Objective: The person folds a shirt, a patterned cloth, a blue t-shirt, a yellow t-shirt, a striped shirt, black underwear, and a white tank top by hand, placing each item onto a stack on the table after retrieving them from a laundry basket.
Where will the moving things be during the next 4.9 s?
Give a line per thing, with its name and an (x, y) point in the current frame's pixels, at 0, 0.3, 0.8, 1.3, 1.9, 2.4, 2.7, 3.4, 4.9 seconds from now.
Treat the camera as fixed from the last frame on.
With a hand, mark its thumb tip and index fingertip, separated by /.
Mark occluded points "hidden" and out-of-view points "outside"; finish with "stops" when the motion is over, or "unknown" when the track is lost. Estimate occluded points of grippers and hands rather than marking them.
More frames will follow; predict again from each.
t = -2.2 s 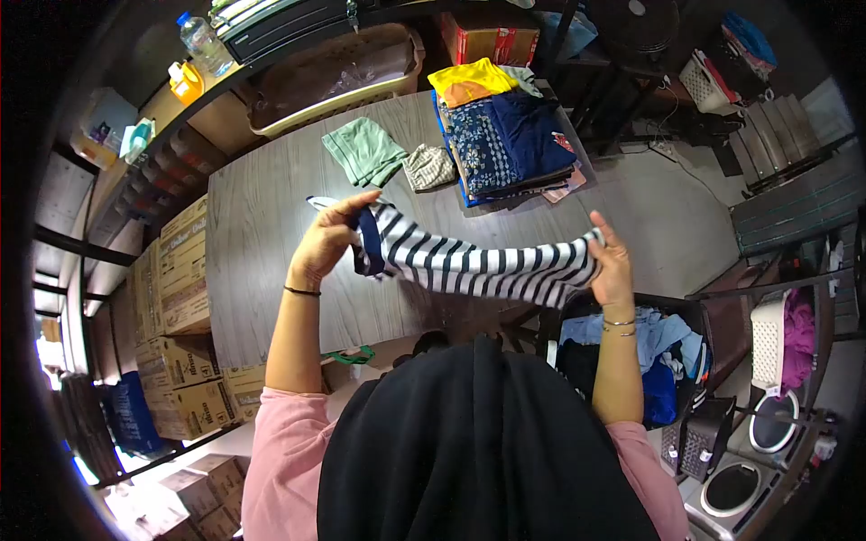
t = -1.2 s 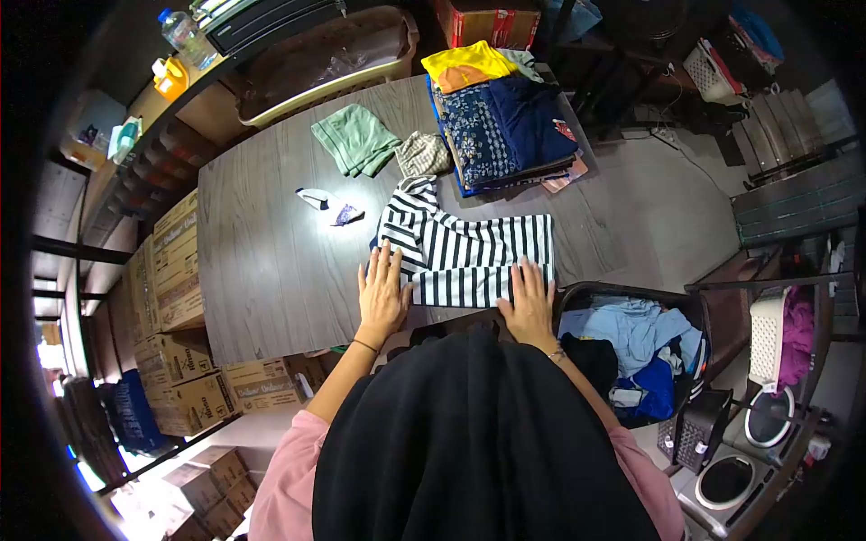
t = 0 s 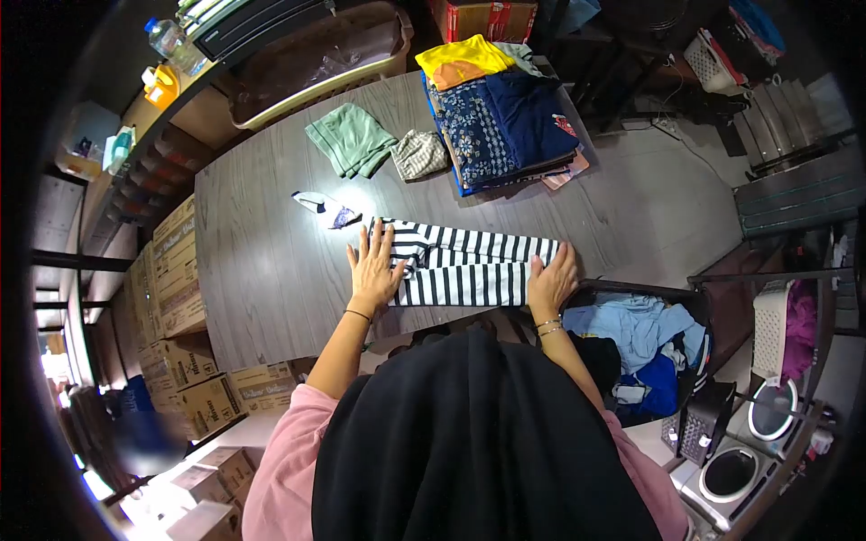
navy and white striped shirt: (463, 265) (442, 263) (412, 261) (422, 204) (510, 64) (503, 52) (511, 65) stops
black underwear with blue stripe: (599, 360) (599, 360) (599, 360) (599, 360) (599, 360) (599, 360) (599, 360) (601, 370) (677, 297)
left hand: (402, 262)/(388, 227) (399, 246)/(408, 235) (365, 266)/(371, 247) (403, 224)/(417, 189) (506, 70)/(484, 46) (508, 80)/(477, 53) (493, 160)/(500, 113) (568, 311)/(587, 282) (543, 239)/(556, 195)
right hand: (535, 257)/(557, 245) (497, 244)/(509, 238) (440, 255)/(470, 232) (444, 222)/(478, 178) (549, 85)/(545, 72) (514, 78)/(529, 62) (624, 277)/(638, 268) (600, 356)/(608, 355) (741, 275)/(740, 265)

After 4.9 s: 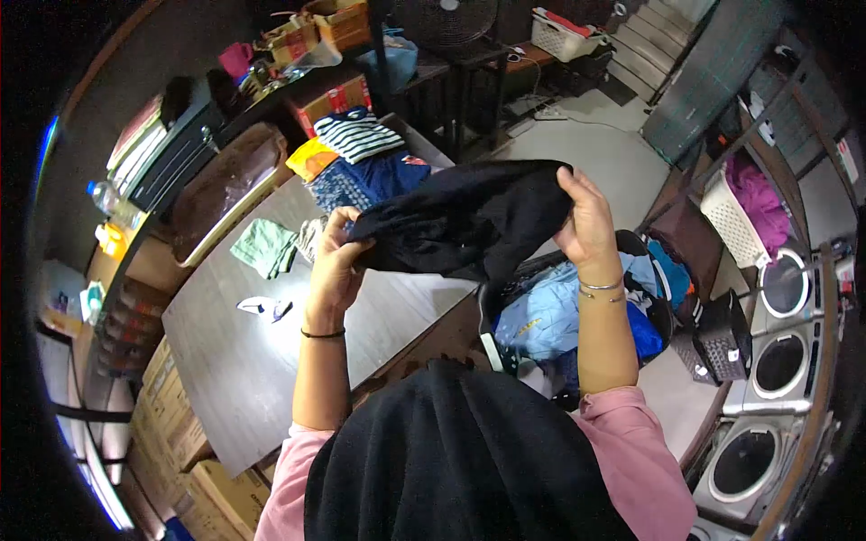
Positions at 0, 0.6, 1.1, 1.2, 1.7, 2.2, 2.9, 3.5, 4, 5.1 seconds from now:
black underwear with blue stripe: (463, 219) (383, 245) (394, 268) (368, 265) (316, 283) (360, 229) (367, 245) (394, 267) (350, 275) (372, 298)
left hand: (368, 244)/(363, 209) (351, 241)/(356, 207) (310, 231)/(332, 213) (264, 214)/(278, 192) (339, 245)/(345, 241) (239, 239)/(250, 225) (275, 302)/(267, 279) (374, 287)/(381, 277) (291, 249)/(293, 233) (350, 308)/(343, 308)
right hand: (559, 169)/(552, 163) (438, 194)/(426, 178) (454, 225)/(463, 233) (472, 258)/(489, 254) (376, 268)/(358, 233) (476, 207)/(481, 181) (472, 201)/(483, 219) (406, 275)/(402, 275) (363, 244)/(367, 227) (374, 312)/(360, 285)

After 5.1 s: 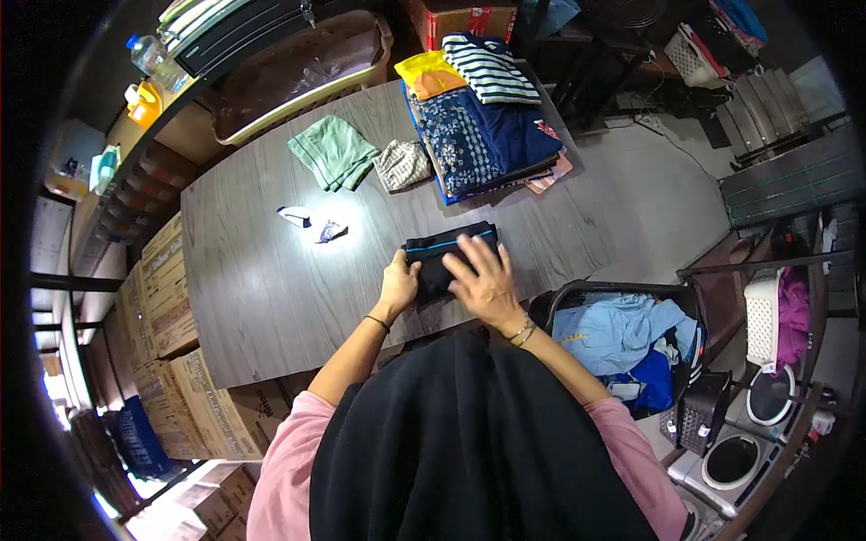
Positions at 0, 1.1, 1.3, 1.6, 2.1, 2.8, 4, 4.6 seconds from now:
black underwear with blue stripe: (448, 260) (350, 80) (340, 130) (372, 140) stops
light green shorts: (333, 151) (304, 147) (260, 147) (324, 132) (329, 137) stops
white tank top: hidden hidden hidden hidden hidden (597, 395) (692, 372) (732, 361)
light blue button shirt: (622, 331) (622, 331) (622, 331) (622, 331) (622, 331) (620, 332) (659, 364) (659, 364)
left hand: (418, 262)/(410, 258) (300, 158)/(277, 159) (256, 159)/(238, 152) (322, 144)/(292, 152) (368, 180)/(352, 150) (546, 306)/(565, 283) (604, 350)/(621, 343) (691, 369)/(710, 316)
right hand: (455, 286)/(453, 254) (343, 104)/(346, 82) (331, 156)/(334, 144) (379, 176)/(378, 165) (556, 187)/(557, 186) (613, 334)/(620, 334) (740, 385)/(743, 380) (735, 343)/(738, 331)

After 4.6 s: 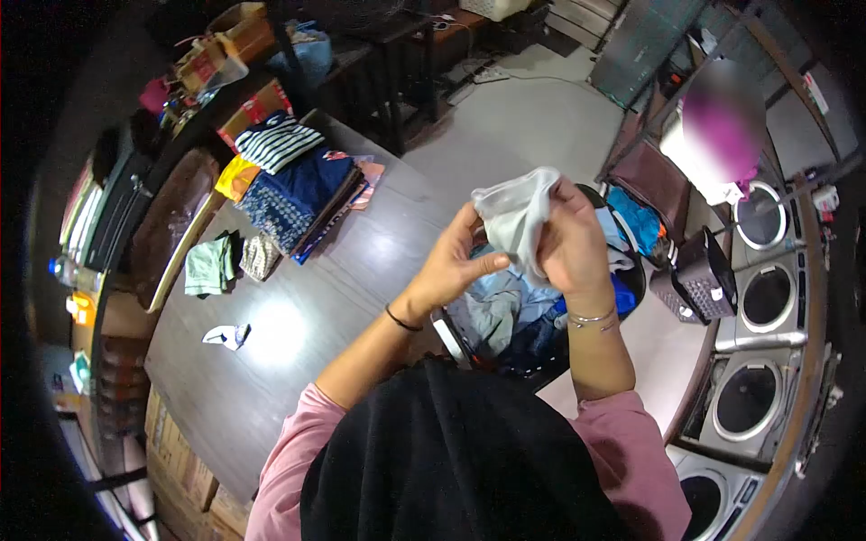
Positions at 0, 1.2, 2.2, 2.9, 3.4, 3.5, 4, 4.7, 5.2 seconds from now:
white tank top: (517, 216) (289, 315) (376, 324) (274, 322) (295, 287) (288, 282) (299, 232) (260, 312) (311, 335)
left hand: (511, 259)/(504, 194) (273, 315)/(269, 300) (407, 423)/(472, 404) (296, 308)/(334, 253) (252, 302)/(261, 276) (245, 290)/(246, 259) (245, 292)/(236, 286) (239, 385)/(235, 379) (278, 318)/(275, 301)
right hand: (544, 195)/(534, 180) (357, 274)/(341, 270) (348, 273)/(336, 259) (369, 278)/(360, 222) (457, 173)/(451, 184) (490, 170)/(464, 185) (447, 267)/(449, 254) (364, 306)/(349, 301) (334, 336)/(325, 304)

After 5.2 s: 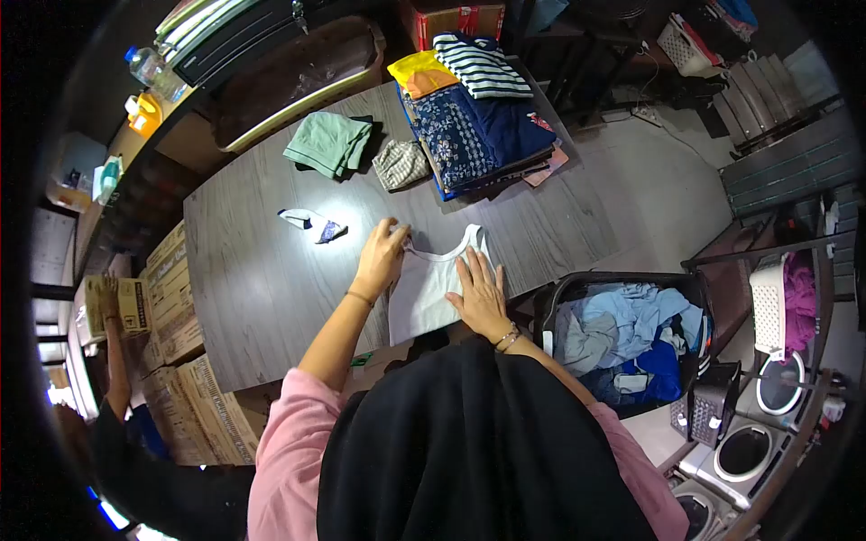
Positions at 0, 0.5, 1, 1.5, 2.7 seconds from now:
white tank top: (436, 287) (445, 269) (452, 266) (467, 248) (445, 250)
left hand: (398, 244)/(407, 226) (393, 212)/(387, 196) (380, 243)/(381, 231) (408, 278)/(410, 269) (435, 243)/(421, 223)
right hand: (450, 295)/(460, 260) (468, 254)/(480, 221) (525, 238)/(526, 218) (530, 262)/(526, 248) (469, 265)/(473, 230)

